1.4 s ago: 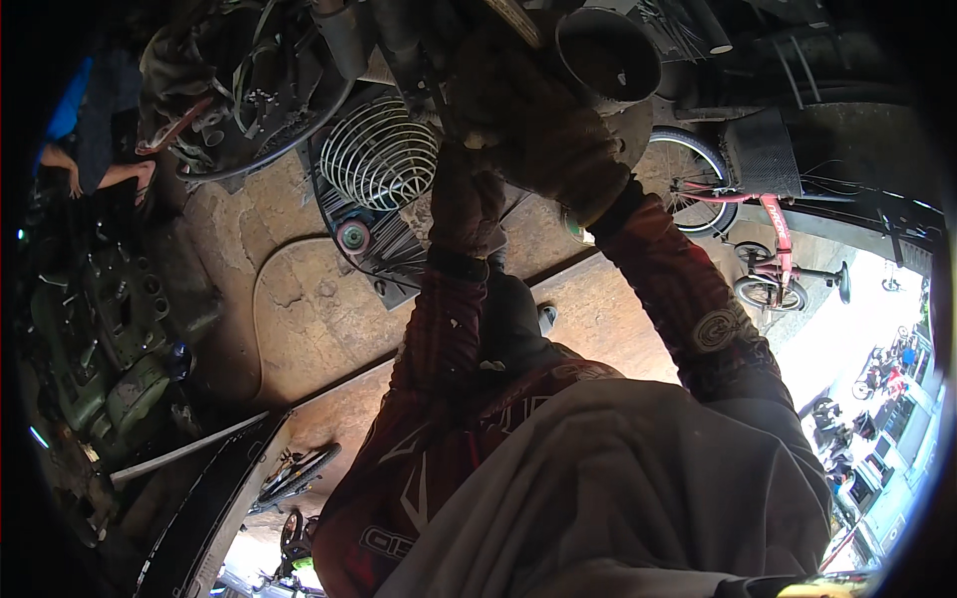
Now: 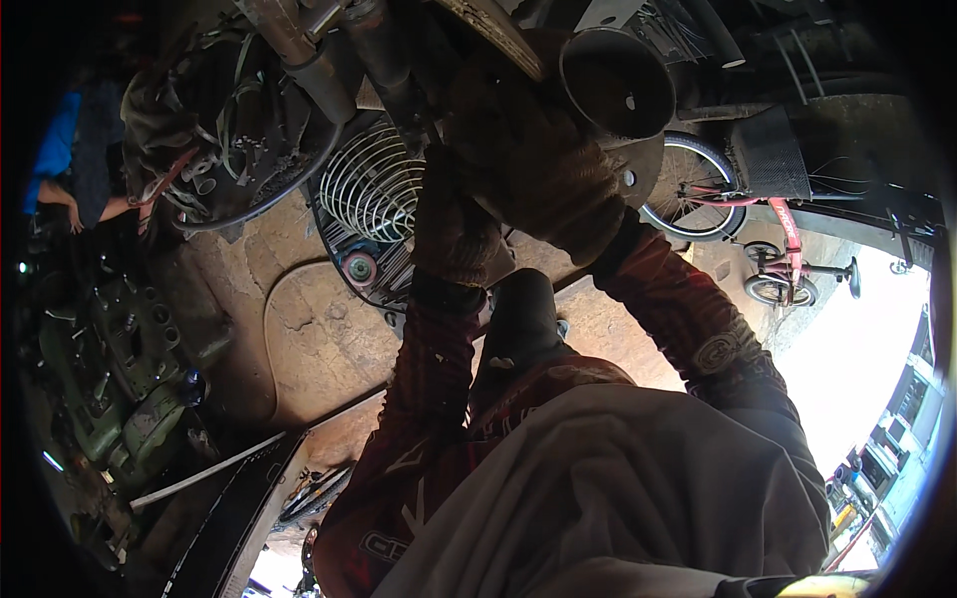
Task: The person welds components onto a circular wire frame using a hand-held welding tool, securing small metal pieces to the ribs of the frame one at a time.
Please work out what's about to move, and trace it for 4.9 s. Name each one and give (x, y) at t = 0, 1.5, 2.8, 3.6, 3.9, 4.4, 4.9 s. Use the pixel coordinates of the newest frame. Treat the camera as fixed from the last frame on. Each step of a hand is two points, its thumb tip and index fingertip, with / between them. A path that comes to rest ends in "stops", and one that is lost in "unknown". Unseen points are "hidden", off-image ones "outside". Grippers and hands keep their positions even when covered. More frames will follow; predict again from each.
U-shaped bent metal rod: hidden hidden (739, 281) (806, 291) (801, 297) hidden hidden
left hand: (440, 153)/(464, 136) (442, 156)/(443, 143) (730, 197)/(721, 166) (854, 228)/(850, 218) (799, 223)/(809, 189) (474, 197)/(481, 174) (449, 151)/(451, 120)
right hand: (478, 170)/(460, 125) (571, 246)/(620, 161) (793, 286)/(780, 217) (818, 281)/(863, 245) (828, 305)/(871, 260) (640, 259)/(632, 204) (517, 265)/(521, 200)

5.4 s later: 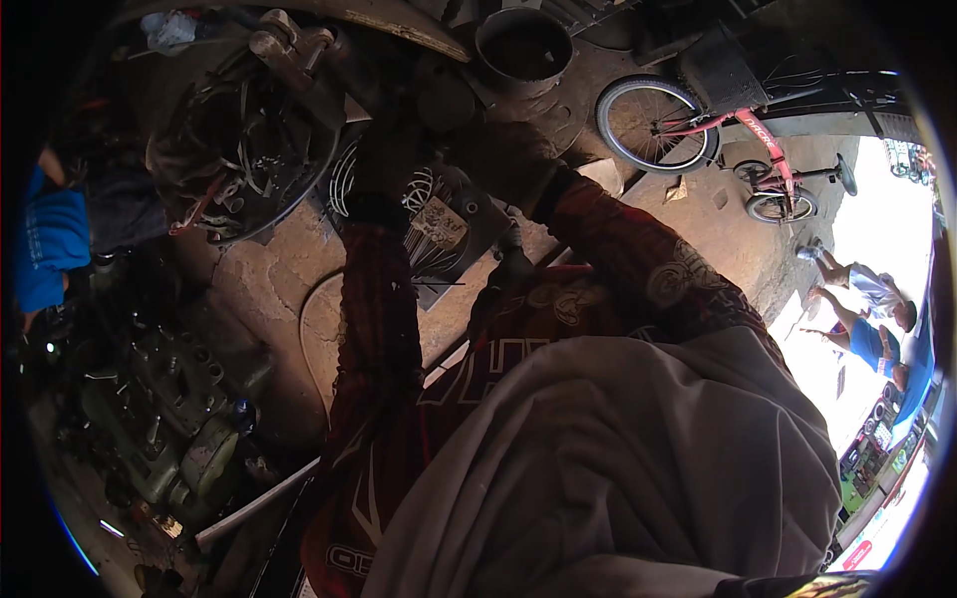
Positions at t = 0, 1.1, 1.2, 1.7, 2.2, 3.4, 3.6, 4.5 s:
U-shaped bent metal rod: hidden (510, 111) (501, 121) hidden hidden (690, 74) (770, 90) (843, 187)
left hand: (418, 122)/(415, 104) (441, 148)/(444, 132) (436, 155)/(443, 143) (428, 114)/(428, 102) (419, 141)/(423, 128) (619, 57)/(619, 52) (717, 118)/(711, 105) (797, 225)/(807, 196)
right hand: (457, 163)/(456, 150) (496, 167)/(488, 144) (496, 178)/(482, 154) (464, 164)/(461, 144) (464, 159)/(457, 140) (701, 129)/(694, 96) (793, 156)/(752, 132) (839, 243)/(825, 205)

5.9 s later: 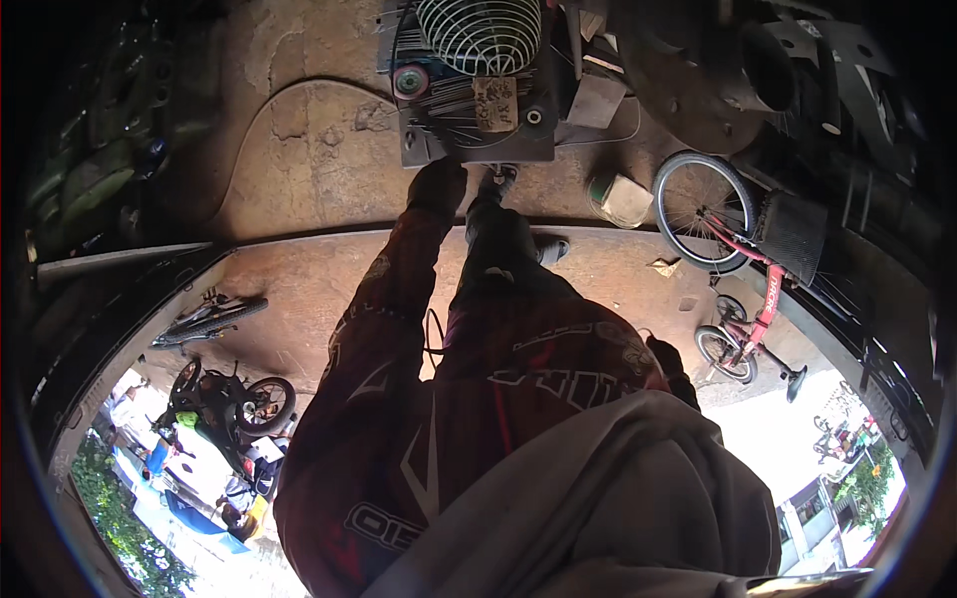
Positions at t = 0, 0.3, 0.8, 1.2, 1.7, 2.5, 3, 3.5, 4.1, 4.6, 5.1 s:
U-shaped bent metal rod: hidden (614, 290) (612, 309) (592, 348) (493, 248) hidden hidden hidden hidden hidden hidden
curved metal rod: (473, 145) (481, 144) (497, 141) (514, 139) (365, 182) (235, 86) (202, 63) hidden hidden hidden hidden
left hand: (462, 182)/(458, 182) (491, 153)/(490, 152) (497, 148)/(497, 143) (504, 160)/(513, 138) (355, 200)/(377, 194) (233, 210)/(237, 205) (198, 79)/(201, 78) outside unknown
right hand: (646, 339)/(643, 346) (634, 305)/(629, 315) (623, 326)/(618, 333) (595, 357)/(591, 364) (498, 256)/(500, 268) (291, 81)/(307, 88) outside outside outside unknown

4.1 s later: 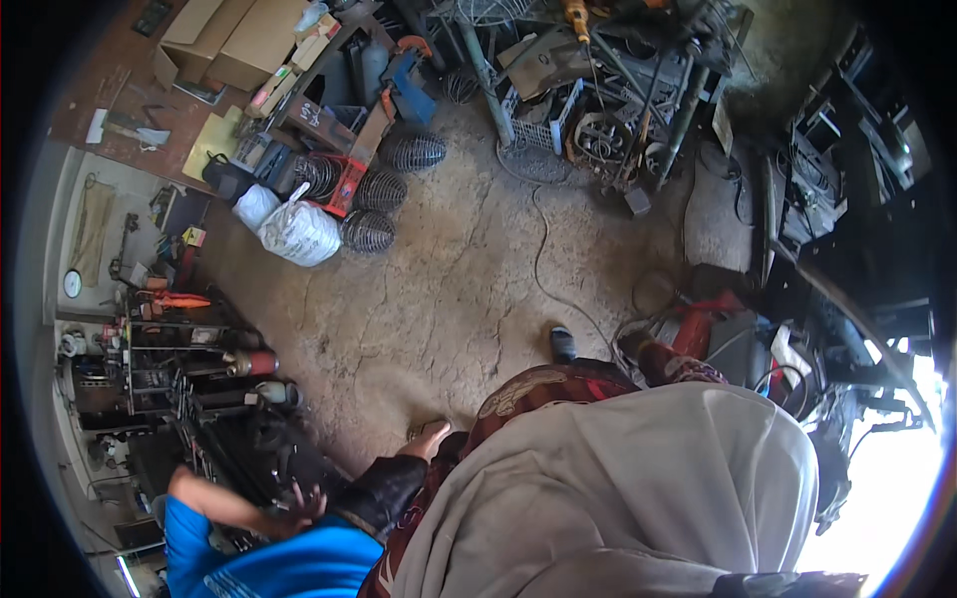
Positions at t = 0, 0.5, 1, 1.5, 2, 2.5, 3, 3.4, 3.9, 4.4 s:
U-shaped bent metal rod: hidden (535, 115) outside (562, 15) (546, 8) stops
curved metal rod: hidden hidden hidden hidden hidden (445, 40) (473, 57) (491, 62) stops
left hand: (456, 439)/(453, 436) (421, 314)/(418, 310) (375, 208)/(375, 198) (396, 137)/(403, 126) (424, 52)/(431, 53) (441, 22)/(452, 14) (461, 2)/outside (454, 2)/outside (453, 10)/outside (451, 17)/(458, 1)
right hand: (622, 349)/(621, 344) (545, 116)/(546, 122) outside/(560, 1) (548, 27)/(558, 32) (515, 22)/(534, 20) (458, 56)/(467, 54) (478, 69)/(488, 62) (502, 76)/(510, 68) stops

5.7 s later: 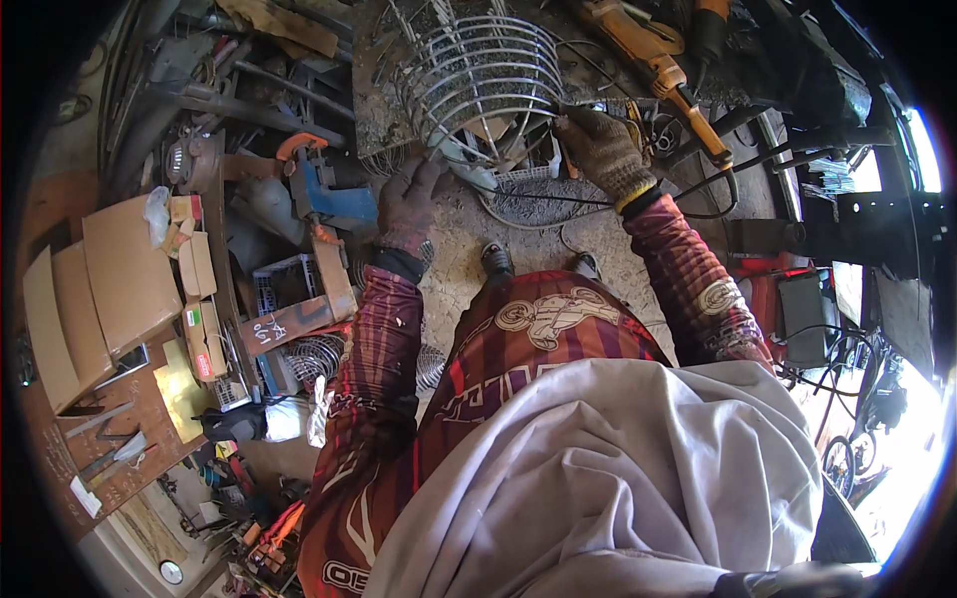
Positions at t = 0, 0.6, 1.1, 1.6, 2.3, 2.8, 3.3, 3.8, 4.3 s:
curved metal rod: (490, 112) (487, 109) (508, 103) (489, 110) stops
right hand: (559, 127)/(560, 116) (567, 120)/(566, 113) (591, 123)/(584, 121) (567, 120)/(559, 124) stops

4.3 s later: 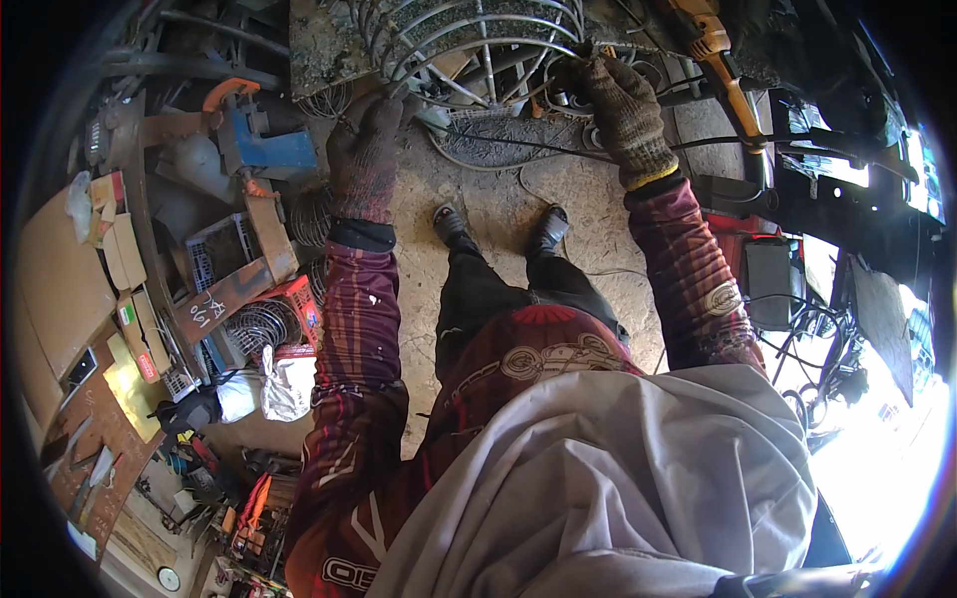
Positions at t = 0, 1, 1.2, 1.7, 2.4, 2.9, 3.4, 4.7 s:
welding electrode holder with cable: (836, 144) (836, 144) (836, 144) (836, 144) (836, 144) (836, 144) (836, 144) (809, 139)
right hand: (588, 65)/(569, 66) (595, 81)/(581, 72) (587, 76)/(578, 67) (586, 76)/(581, 72) (586, 74)/(577, 75) (587, 71)/(576, 76) (588, 68)/(573, 71) (795, 134)/(811, 122)

